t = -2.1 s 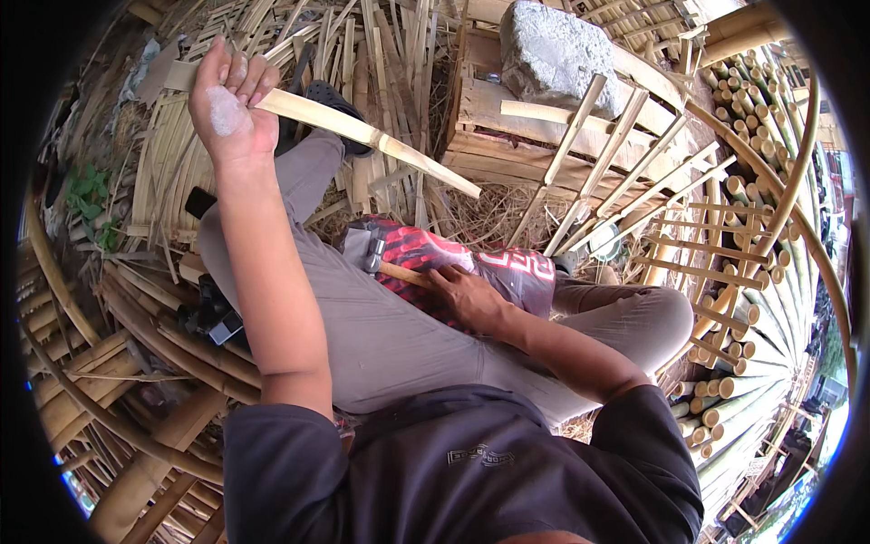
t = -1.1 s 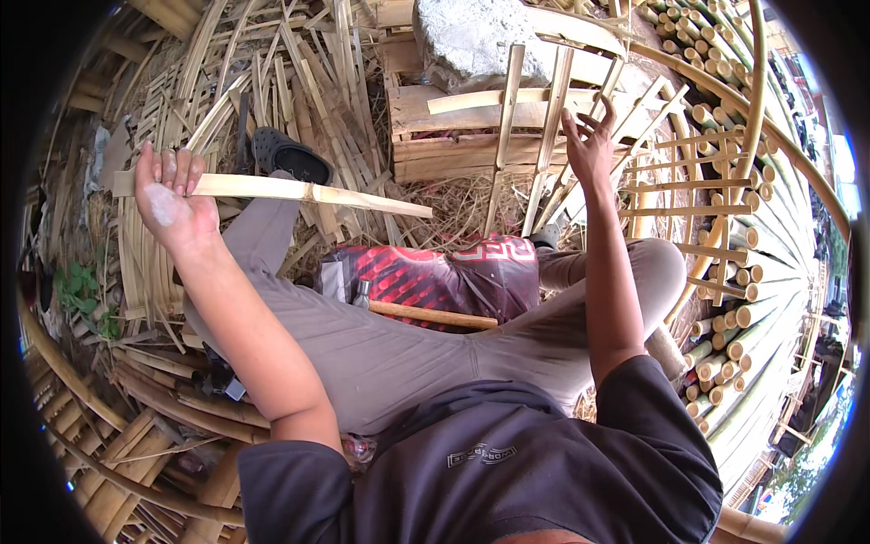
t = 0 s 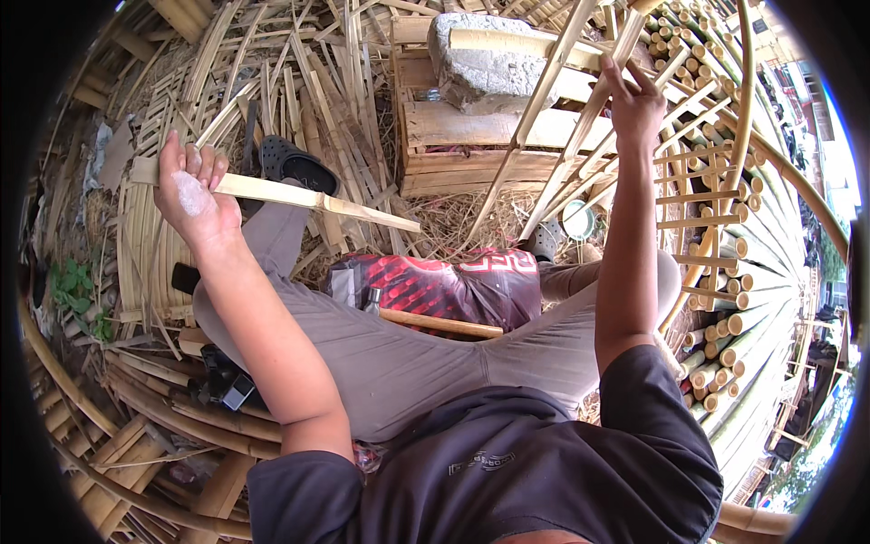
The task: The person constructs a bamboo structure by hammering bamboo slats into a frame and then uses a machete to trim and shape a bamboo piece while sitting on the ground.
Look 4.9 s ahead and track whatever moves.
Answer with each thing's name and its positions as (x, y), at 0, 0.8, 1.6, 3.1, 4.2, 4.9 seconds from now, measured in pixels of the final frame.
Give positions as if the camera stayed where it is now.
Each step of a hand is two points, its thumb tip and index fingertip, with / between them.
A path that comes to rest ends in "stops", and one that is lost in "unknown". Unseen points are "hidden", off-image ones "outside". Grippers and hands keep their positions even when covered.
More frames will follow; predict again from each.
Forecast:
tapered bamboo slat: (285, 193) (263, 188) (273, 185) (280, 176) (294, 177) (302, 178)
bamboo slat frame: (598, 116) (582, 96) (525, 71) (575, 110) (569, 118) (579, 133)
left hand: (172, 129)/(175, 169) (180, 126)/(185, 157) (199, 116)/(201, 146) (226, 102)/(224, 130) (237, 95)/(235, 118) (236, 90)/(238, 108)
right hand: (600, 60)/(626, 68) (520, 6)/(539, 18) (489, 34)/(495, 15) (519, 7)/(544, 17) (519, 18)/(539, 24) (601, 27)/(619, 22)

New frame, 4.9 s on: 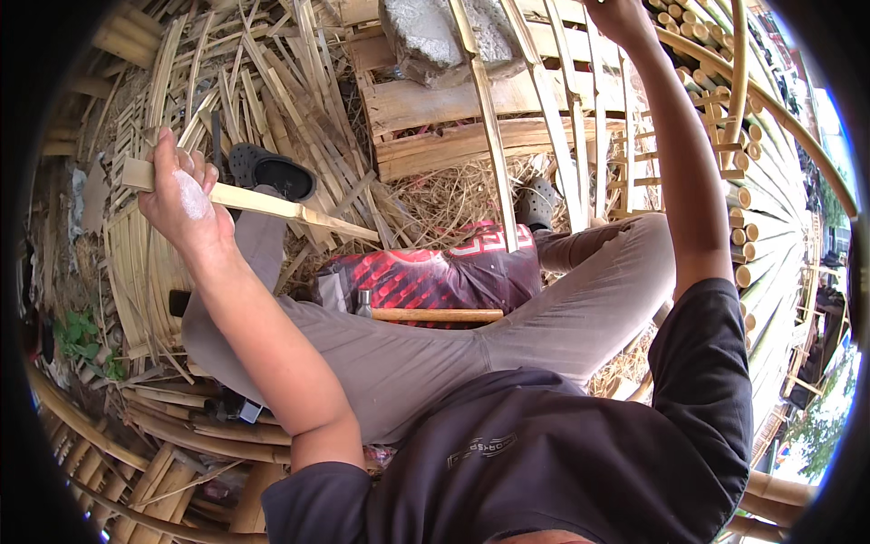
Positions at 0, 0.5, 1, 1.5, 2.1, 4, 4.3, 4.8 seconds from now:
tapered bamboo slat: (258, 203) (287, 205) (290, 230) (275, 149) (369, 117) (153, 304) (103, 298) (81, 145)
bamboo slat frame: (560, 102) (555, 77) stops
black-handled machete: (217, 143) (217, 143) (217, 143) (217, 143) (217, 143) (225, 178) (221, 137) outside
left hand: (168, 131)/(175, 149) (166, 125)/(173, 154) (106, 188)/(126, 230) (67, 246)/(99, 195) (385, 247)/(382, 240) (235, 318)/(232, 318) (189, 335)/(187, 327) (157, 166)/(168, 181)
right hand: outside (716, 147)/(707, 145) (456, 250)/(450, 200) (392, 249)/(406, 244) (392, 154)/(363, 166) (220, 229)/(229, 219) (183, 147)/(193, 151) outside

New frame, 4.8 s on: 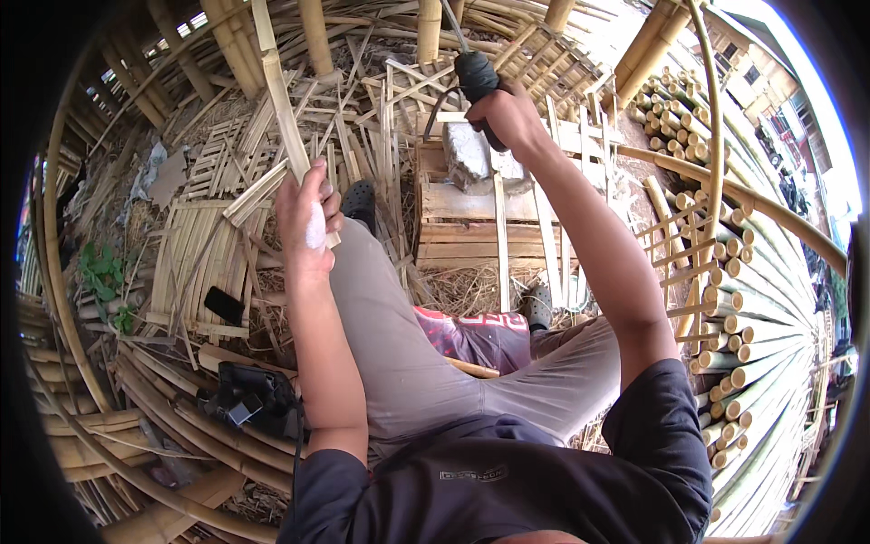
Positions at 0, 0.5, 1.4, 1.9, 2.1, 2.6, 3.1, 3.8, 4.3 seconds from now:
tapered bamboo slat: (285, 116) (486, 113) (531, 175) (544, 188) (554, 190) (557, 184) (543, 180) (532, 184) (554, 225)
black-handled machete: (458, 34) (442, 163) (480, 159) (478, 175) (515, 158) (524, 145) (502, 141) (601, 150) (620, 150)
left hand: (324, 158)/(320, 171) (478, 213)/(466, 207) (502, 269)/(498, 253) (505, 264)/(493, 263) (499, 257)/(489, 261) (501, 252)/(495, 257) (491, 256)/(487, 262) (474, 256)/(471, 260) (490, 278)/(485, 276)
right hand: (466, 104)/(474, 102) (551, 225)/(551, 204) (560, 230)/(564, 208) (564, 228)/(569, 215) (580, 221)/(584, 210) (592, 212)/(592, 196) (583, 201)/(582, 191) (586, 191)/(595, 190) (586, 190)/(594, 185)

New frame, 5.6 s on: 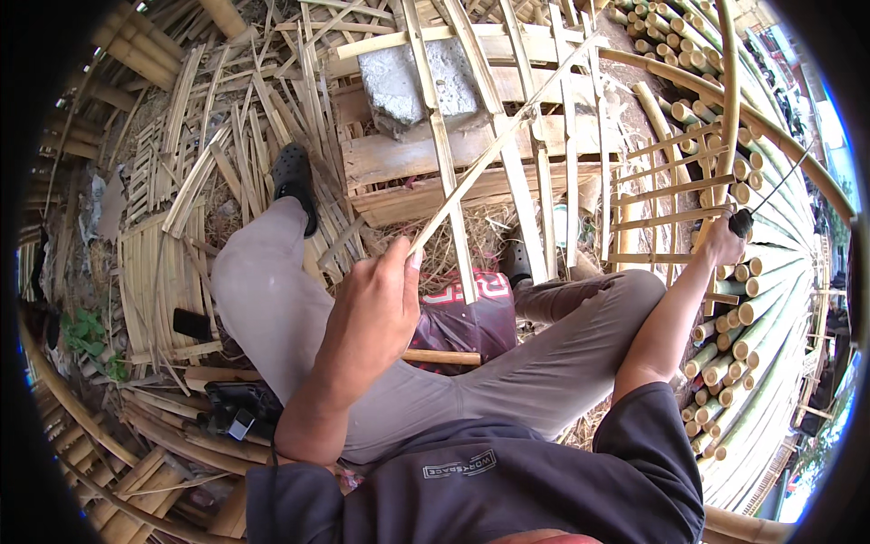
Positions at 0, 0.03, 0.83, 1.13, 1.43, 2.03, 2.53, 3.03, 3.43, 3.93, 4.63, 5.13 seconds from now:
tapered bamboo slat: (503, 139) (505, 140) (513, 121) (527, 131) (513, 130) (512, 139) (534, 147) (550, 167) (532, 156) (555, 180) (630, 305) (576, 197)
black-handled machete: (772, 190) (776, 190) (410, 131) (480, 68) (423, 146) (556, 70) (502, 70) (613, 69) (529, 66) (552, 84) (728, 183) (757, 292)
left hand: (414, 257)/(411, 260) (417, 256)/(413, 260) (421, 239)/(418, 233) (435, 248)/(429, 233) (425, 246)/(415, 229) (418, 249)/(410, 235) (430, 256)/(427, 263) (436, 272)/(430, 282) (417, 268)/(411, 267) (432, 285)/(426, 285) (492, 349)/(483, 350) (466, 312)/(442, 321)
right hand: (728, 204)/(728, 226) (730, 204)/(730, 226) (558, 190)/(554, 158) (587, 163)/(594, 148) (552, 193)/(547, 167) (621, 157)/(624, 144) (608, 164)/(603, 138) (659, 157)/(663, 133) (589, 161)/(612, 132) (634, 163)/(645, 157) (736, 261)/(740, 258) (734, 330)/(729, 332)

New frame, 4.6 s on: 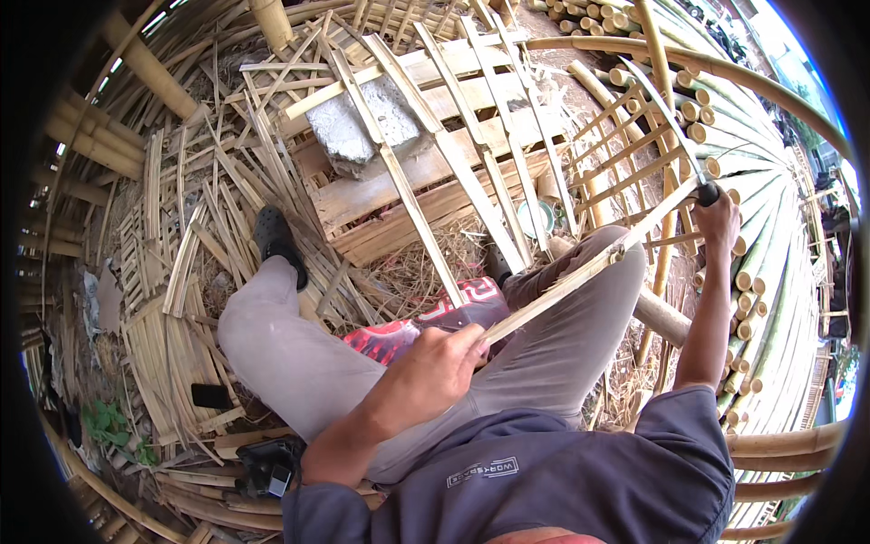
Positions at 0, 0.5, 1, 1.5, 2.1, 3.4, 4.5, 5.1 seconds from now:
tapered bamboo slat: (598, 262) (515, 182) (491, 163) (475, 172) (499, 178) (491, 196) (479, 173) (464, 163)
black-handled machete: (673, 125) (735, 217) (458, 188) (439, 143) (459, 156) (465, 193) (453, 135) (589, 75)
left hand: (483, 338)/(477, 343) (449, 309)/(431, 324) (438, 288)/(430, 281) (426, 282)/(411, 268) (446, 281)/(434, 268) (437, 283)/(428, 276) (434, 273)/(425, 259) (414, 274)/(403, 254)
right hand: (703, 195)/(707, 191) (724, 260)/(720, 264) (561, 264)/(570, 237) (538, 217)/(548, 198) (562, 214)/(563, 188) (556, 210)/(555, 184) (550, 144)/(548, 128) (631, 160)/(638, 144)

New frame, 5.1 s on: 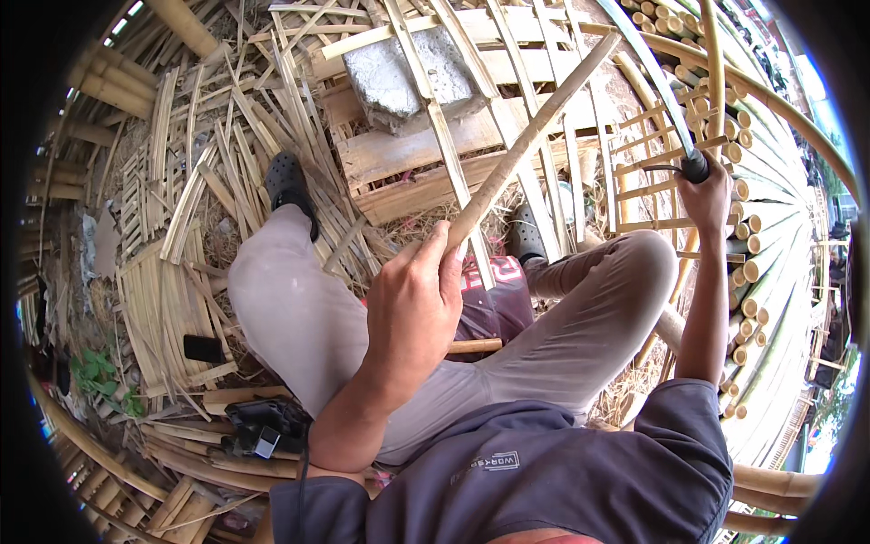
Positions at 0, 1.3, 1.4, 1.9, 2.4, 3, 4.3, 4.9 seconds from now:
tapered bamboo slat: (530, 139) (577, 159) (582, 199) (588, 174) (588, 167) (607, 204) (594, 203) (608, 206)
black-handled machete: (655, 75) (590, 76) (632, 60) (749, 161) (521, 200) (650, 99) (772, 308) (708, 154)
left hand: (455, 252)/(444, 227) (492, 269)/(478, 243) (492, 277)/(481, 251) (487, 282)/(475, 255) (495, 272)/(483, 246) (502, 299)/(492, 273) (498, 290)/(486, 262) (511, 289)/(501, 281)
right hand: (681, 170)/(690, 156) (655, 160)/(658, 141) (674, 148)/(678, 138) (731, 227)/(734, 231) (635, 256)/(638, 235) (681, 197)/(690, 176) (761, 302)/(764, 318) (690, 258)/(701, 243)

